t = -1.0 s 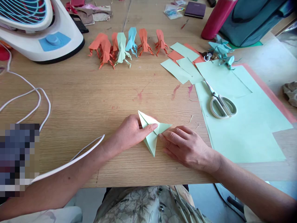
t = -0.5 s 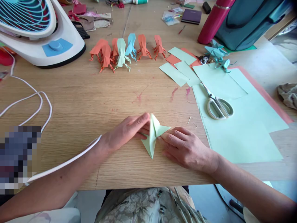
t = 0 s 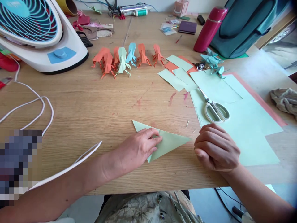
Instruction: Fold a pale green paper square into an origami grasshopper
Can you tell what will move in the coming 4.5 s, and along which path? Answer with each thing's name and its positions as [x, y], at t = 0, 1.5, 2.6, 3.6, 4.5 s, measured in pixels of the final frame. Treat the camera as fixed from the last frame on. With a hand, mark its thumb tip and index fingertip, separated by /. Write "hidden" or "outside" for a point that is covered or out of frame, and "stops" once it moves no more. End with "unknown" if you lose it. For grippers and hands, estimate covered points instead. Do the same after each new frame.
pale green folded origami paper: [163, 141] [165, 140] [151, 129] [157, 144] [166, 117]
left hand: [156, 146]/[164, 142] [164, 145]/[162, 135] [155, 122]/[149, 122] [163, 134]/[156, 134] [167, 113]/[159, 116]
right hand: [196, 151]/[198, 155] [188, 145]/[183, 140] [168, 117]/[168, 122] [167, 132]/[173, 136] [164, 118]/[164, 120]

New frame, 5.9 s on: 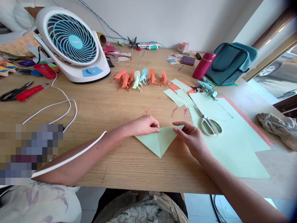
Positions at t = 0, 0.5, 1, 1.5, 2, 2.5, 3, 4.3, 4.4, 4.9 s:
left hand: [160, 132]/[156, 133] [153, 138]/[157, 137] [151, 136]/[156, 136] [153, 136]/[156, 135] [153, 136]/[156, 134] [153, 136]/[157, 134] [154, 137]/[158, 137] stops
right hand: [174, 127]/[173, 124] [173, 133]/[175, 125] [173, 134]/[176, 123] [170, 136]/[174, 122] [171, 142]/[162, 134] [172, 146]/[162, 140] [174, 147]/[163, 144] [173, 149]/[162, 146] [173, 149]/[162, 146] [171, 155]/[162, 151]

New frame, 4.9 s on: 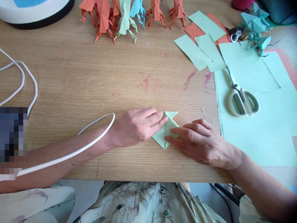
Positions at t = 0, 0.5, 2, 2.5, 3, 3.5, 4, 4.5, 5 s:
left hand: [157, 123]/[167, 120] [156, 123]/[167, 119] [157, 126]/[167, 123] [157, 126]/[168, 122] [158, 127]/[167, 123] [159, 129]/[170, 123] [161, 131]/[170, 123] [156, 128]/[164, 120] [156, 124]/[168, 121]

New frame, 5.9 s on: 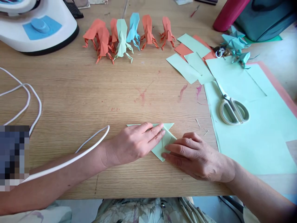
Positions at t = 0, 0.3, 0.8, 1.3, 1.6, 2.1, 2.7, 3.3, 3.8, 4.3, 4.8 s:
left hand: [153, 137]/[165, 133] [153, 139]/[166, 134] [157, 144]/[166, 136] [156, 145]/[167, 137] [157, 147]/[167, 137] [156, 147]/[166, 138] [156, 146]/[165, 138] [153, 145]/[165, 138] [153, 147]/[163, 139] [151, 146]/[165, 138] [151, 146]/[165, 137]
right hand: [177, 161]/[166, 156] [176, 160]/[166, 157] [176, 160]/[166, 157] [176, 159]/[166, 157] [175, 160]/[165, 157] [178, 143]/[169, 133] [173, 143]/[167, 131] [173, 142]/[166, 129] [175, 145]/[167, 131] [177, 146]/[167, 132] [178, 145]/[168, 133]

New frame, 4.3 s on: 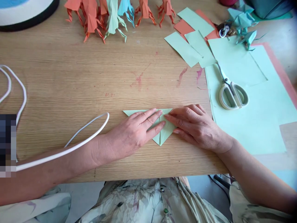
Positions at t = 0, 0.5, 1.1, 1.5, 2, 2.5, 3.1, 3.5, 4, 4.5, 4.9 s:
left hand: [148, 132]/[163, 124] [148, 132]/[163, 123] [146, 130]/[162, 120] [147, 130]/[162, 120] [148, 131]/[163, 124] [153, 136]/[164, 128] [152, 139]/[162, 135] [153, 143]/[162, 142] stops
right hand: [174, 131]/[165, 117] [175, 130]/[165, 118] [178, 132]/[168, 121] [184, 135]/[172, 124] [186, 137]/[177, 127] [185, 136]/[178, 129] [180, 137]/[171, 126] [180, 136]/[171, 124] [169, 130]/[163, 113] [167, 129]/[162, 113] [171, 131]/[164, 115]

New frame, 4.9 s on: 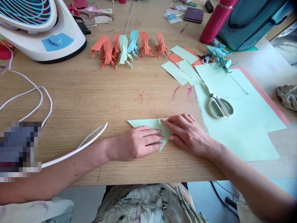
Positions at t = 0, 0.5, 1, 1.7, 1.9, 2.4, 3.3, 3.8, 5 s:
pale green folded origami paper: [158, 131] [158, 132] [155, 132] [150, 127] [149, 126] [148, 129] [151, 135] [151, 134] [153, 136]
left hand: [154, 148]/[162, 146] [153, 143]/[163, 139] [147, 125]/[139, 123] [150, 124]/[148, 98] [148, 120]/[146, 98] [150, 118]/[148, 99] [149, 121]/[143, 120] [150, 119]/[144, 119] [146, 118]/[144, 125]
right hand: [169, 137]/[162, 123] [173, 138]/[164, 128] [169, 143]/[162, 132] [163, 148]/[155, 138] [164, 144]/[157, 135] [165, 141]/[156, 132] [166, 138]/[157, 128] [164, 136]/[157, 126] [164, 136]/[158, 128]

